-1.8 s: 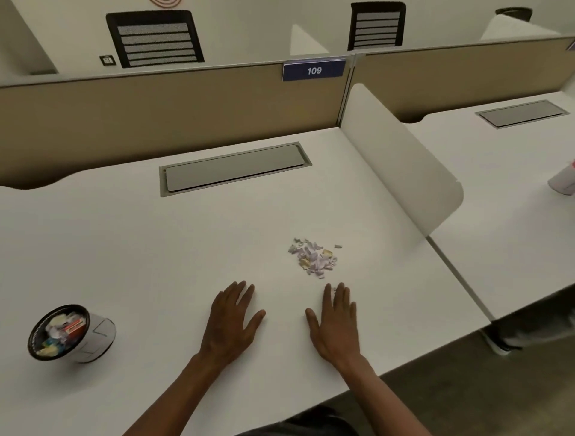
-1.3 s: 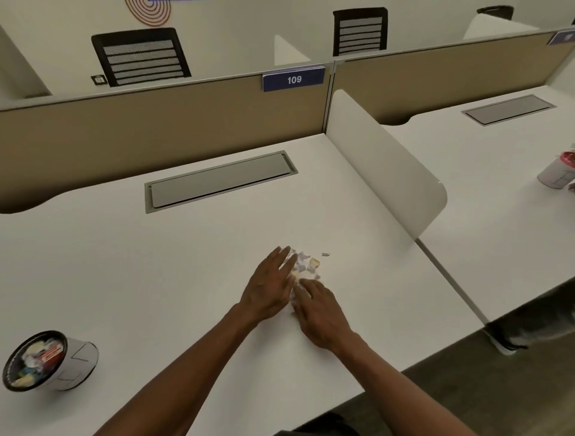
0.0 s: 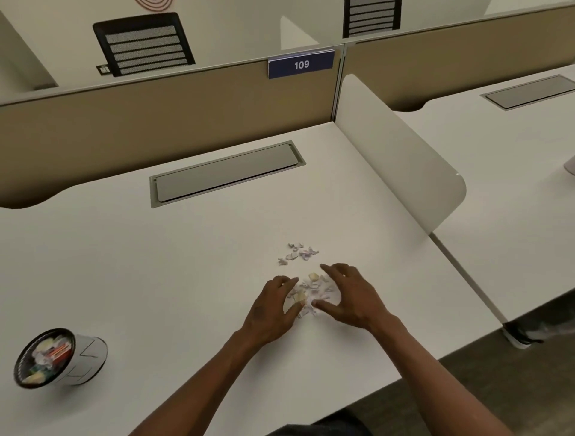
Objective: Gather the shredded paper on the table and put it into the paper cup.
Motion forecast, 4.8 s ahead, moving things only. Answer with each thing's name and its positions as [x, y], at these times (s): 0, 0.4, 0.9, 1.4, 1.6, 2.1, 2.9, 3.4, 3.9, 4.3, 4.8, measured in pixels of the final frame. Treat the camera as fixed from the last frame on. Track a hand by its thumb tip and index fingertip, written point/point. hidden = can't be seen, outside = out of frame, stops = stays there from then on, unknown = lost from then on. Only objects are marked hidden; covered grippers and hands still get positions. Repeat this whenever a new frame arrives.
large bunch of white and yellow paper shreds: [312, 293] [310, 302] [304, 297] [291, 281] [269, 277] [146, 297] [10, 372] [21, 359] [18, 379] stops
left hand: [301, 301]/[296, 276] [308, 318]/[299, 278] [304, 306]/[304, 293] [290, 289]/[289, 279] [271, 285]/[268, 274] [152, 310]/[144, 292] [30, 384]/outside [71, 391]/[27, 359] [35, 398]/[22, 379] [32, 415]/[39, 402] [11, 367]/[11, 356]
right hand: [315, 301]/[322, 264] [312, 324]/[309, 279] [302, 304]/[304, 300] [291, 292]/[288, 286] [272, 289]/[267, 281] [157, 308]/[151, 297] [48, 364]/[19, 345] [66, 380]/[33, 352] [147, 363]/[136, 337] [168, 363]/[159, 341] [172, 369]/[168, 345]

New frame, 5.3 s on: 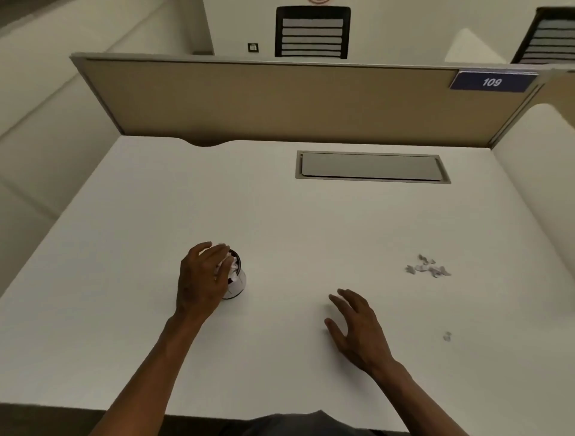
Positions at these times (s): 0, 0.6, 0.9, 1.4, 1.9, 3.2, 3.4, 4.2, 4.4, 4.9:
small bunch of white paper shreds: [428, 267] [428, 267] [428, 267] [462, 312] hidden [467, 327] [470, 330] [452, 331] [453, 324] [438, 270]
left hand: [226, 259]/[226, 252] [257, 251]/[256, 245] [325, 272]/[325, 263] [386, 332]/[374, 310] [393, 331]/[384, 313] [468, 345]/[465, 308] [460, 343]/[455, 299] [453, 333]/[454, 331] [456, 325]/[459, 326] [446, 271]/[446, 267]
right hand: [329, 320]/[332, 295] [429, 351]/[479, 344] [421, 344]/[456, 324] [452, 324]/[477, 308] [460, 301]/[470, 285] [504, 339]/[490, 311] [484, 342]/[483, 318] [449, 330]/[447, 329] [453, 327]/[452, 326] [445, 272]/[441, 267]

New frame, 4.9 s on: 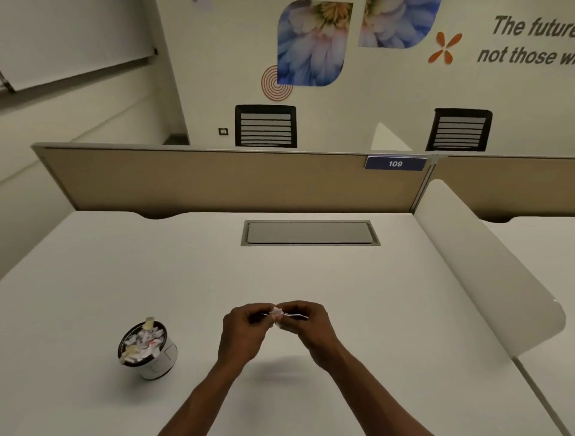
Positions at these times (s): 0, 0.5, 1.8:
small bunch of white paper shreds: [277, 314] [156, 322] [81, 360]
left hand: [279, 313]/[278, 309] [162, 323]/[158, 316] [92, 376]/[84, 353]
right hand: [275, 315]/[275, 311] [156, 325]/[159, 318] [99, 381]/[102, 368]

